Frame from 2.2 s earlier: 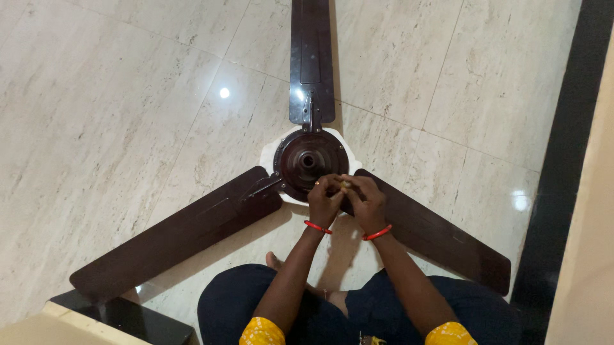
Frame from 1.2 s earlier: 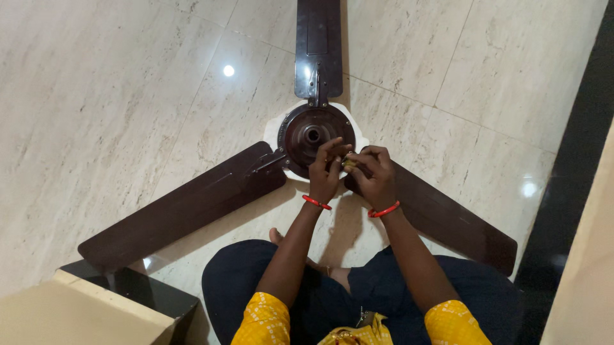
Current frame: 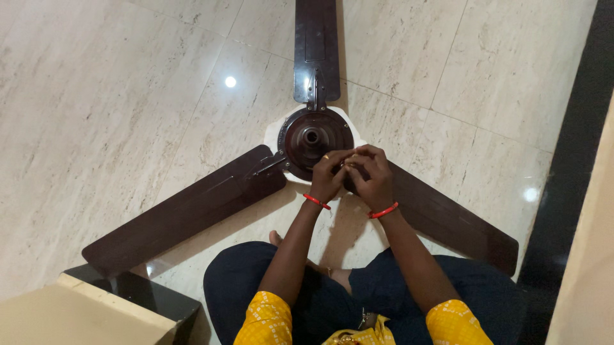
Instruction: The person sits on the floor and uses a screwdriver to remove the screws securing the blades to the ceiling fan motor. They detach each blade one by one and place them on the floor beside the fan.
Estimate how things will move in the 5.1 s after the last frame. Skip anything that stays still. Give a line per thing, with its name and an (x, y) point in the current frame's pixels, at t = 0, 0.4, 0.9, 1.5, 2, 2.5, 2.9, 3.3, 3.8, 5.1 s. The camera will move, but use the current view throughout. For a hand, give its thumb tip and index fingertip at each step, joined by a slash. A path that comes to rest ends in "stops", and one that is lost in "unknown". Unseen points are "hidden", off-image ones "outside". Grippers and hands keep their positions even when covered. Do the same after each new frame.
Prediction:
yellow-handled screwdriver: (348, 163) (350, 159) (351, 166) (350, 161) (348, 163) (360, 162) (358, 160) (409, 165) (420, 238) (394, 242)
left hand: (348, 165)/(352, 150) (348, 165)/(352, 149) (349, 167)/(348, 157) (347, 168)/(345, 152) (345, 167)/(346, 152) (342, 171)/(346, 152) (344, 168)/(344, 154) (343, 161)/(342, 157) (346, 151)/(340, 152) (349, 192)/(349, 190)
right hand: (351, 167)/(352, 160) (353, 166)/(355, 159) (349, 164)/(354, 160) (355, 165)/(353, 149) (347, 169)/(350, 157) (351, 158)/(356, 153) (358, 154)/(360, 142) (415, 162)/(425, 152) (428, 236)/(433, 230) (398, 234)/(401, 224)

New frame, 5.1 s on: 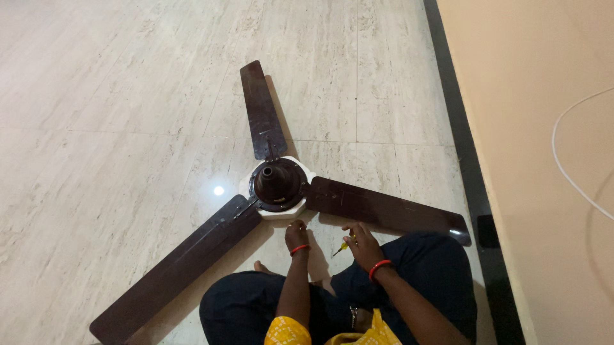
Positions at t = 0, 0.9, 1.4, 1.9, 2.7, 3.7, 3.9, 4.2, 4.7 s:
yellow-handled screwdriver: (344, 245) (330, 192) (313, 189) (312, 188) (308, 188) (300, 197) (301, 202) (305, 196) (304, 192)
left hand: (304, 221)/(304, 220) (290, 221)/(284, 208) (270, 197)/(265, 188) (272, 198)/(270, 191) (276, 200)/(276, 195) (303, 205)/(295, 185) (305, 207)/(295, 186) (307, 207)/(301, 188) (302, 207)/(303, 186)
right hand: (345, 237)/(346, 229) (337, 196)/(336, 187) (320, 191)/(318, 183) (318, 192)/(315, 183) (315, 190)/(312, 179) (302, 208)/(298, 194) (300, 210)/(301, 196) (306, 202)/(307, 195) (312, 198)/(304, 192)

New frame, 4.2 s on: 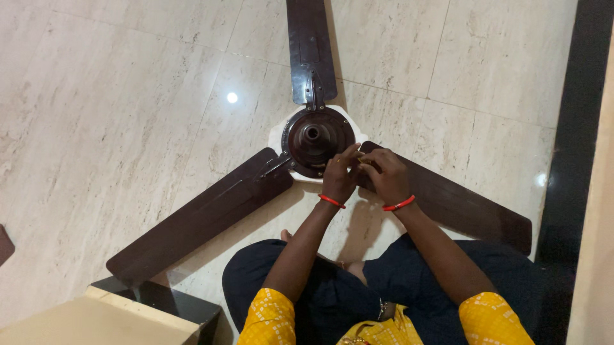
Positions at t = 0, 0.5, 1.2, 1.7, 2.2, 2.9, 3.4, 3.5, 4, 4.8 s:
left hand: (361, 168)/(358, 146) (354, 167)/(362, 145) (355, 162)/(357, 154) (338, 156)/(347, 143) (327, 151)/(333, 142) (328, 158)/(338, 146) stops
right hand: (363, 166)/(366, 158) (371, 163)/(364, 155) (358, 167)/(366, 156) (366, 162)/(364, 149) (372, 156)/(369, 140) (367, 159)/(366, 145) (370, 155)/(367, 145) (365, 159)/(368, 149) (372, 158)/(369, 145) (373, 151)/(372, 140)

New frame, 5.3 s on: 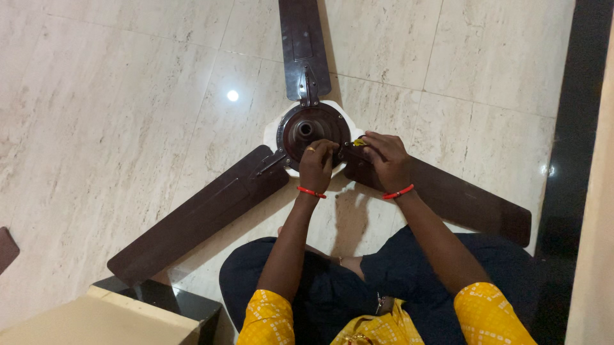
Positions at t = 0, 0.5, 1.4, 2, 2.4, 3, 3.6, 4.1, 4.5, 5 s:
yellow-handled screwdriver: (360, 143) (363, 142) (360, 146) (357, 146) (347, 156) (343, 156) (360, 145) stops
left hand: (330, 152)/(335, 146) (329, 153)/(334, 146) (330, 153)/(335, 147) (330, 152)/(334, 145) (343, 161)/(347, 144) (346, 159)/(340, 152) (341, 153)/(338, 142) stops
right hand: (366, 150)/(365, 139) (371, 147)/(373, 133) (365, 150)/(368, 143) (363, 152)/(363, 143) (355, 165)/(347, 158) (341, 170)/(348, 155) (369, 151)/(362, 139) (372, 149)/(367, 139) (373, 151)/(371, 144) (364, 155)/(364, 139)

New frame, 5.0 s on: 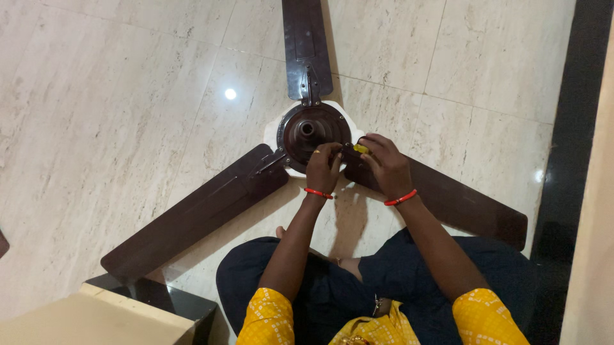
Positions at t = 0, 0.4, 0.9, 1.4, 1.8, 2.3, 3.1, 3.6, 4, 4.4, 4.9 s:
yellow-handled screwdriver: (361, 149) (360, 146) (356, 148) (361, 150) (361, 145) (364, 145) (361, 146) (352, 154) (348, 156) (343, 159) (359, 150)
left hand: (340, 155)/(339, 146) (340, 155)/(339, 148) (349, 160)/(352, 142) (361, 183)/(355, 179) (355, 169)/(361, 176) (352, 169)/(357, 176) (355, 165)/(352, 149) (347, 164)/(354, 139) (351, 160)/(349, 145) (351, 159)/(335, 166) (331, 146)/(338, 144)
right hand: (363, 158)/(364, 141) (366, 154)/(367, 142) (363, 160)/(363, 149) (360, 159)/(363, 145) (366, 151)/(364, 135) (371, 147)/(375, 134) (368, 152)/(366, 138) (364, 166)/(353, 159) (373, 151)/(367, 142) (356, 172)/(347, 153) (368, 155)/(364, 143)

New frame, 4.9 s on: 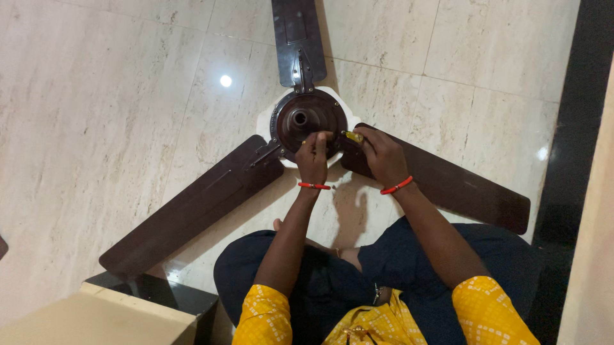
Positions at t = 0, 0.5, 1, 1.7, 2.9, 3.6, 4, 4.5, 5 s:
yellow-handled screwdriver: (354, 137) (352, 142) (342, 139) (351, 143) (353, 130) (354, 131) (359, 130) (442, 187) (418, 163)
left hand: (325, 134)/(332, 131) (347, 148)/(350, 136) (350, 146)/(339, 136) (358, 149)/(343, 126) (360, 165)/(351, 138) (359, 165)/(352, 137) (357, 163)/(350, 137) (347, 132)/(347, 125) (337, 123)/(336, 120)
right hand: (363, 141)/(358, 130) (358, 151)/(350, 130) (370, 143)/(360, 122) (358, 147)/(353, 135) (367, 141)/(353, 127) (361, 139)/(358, 130) (372, 134)/(363, 125) (454, 181)/(451, 174) (431, 162)/(429, 153)

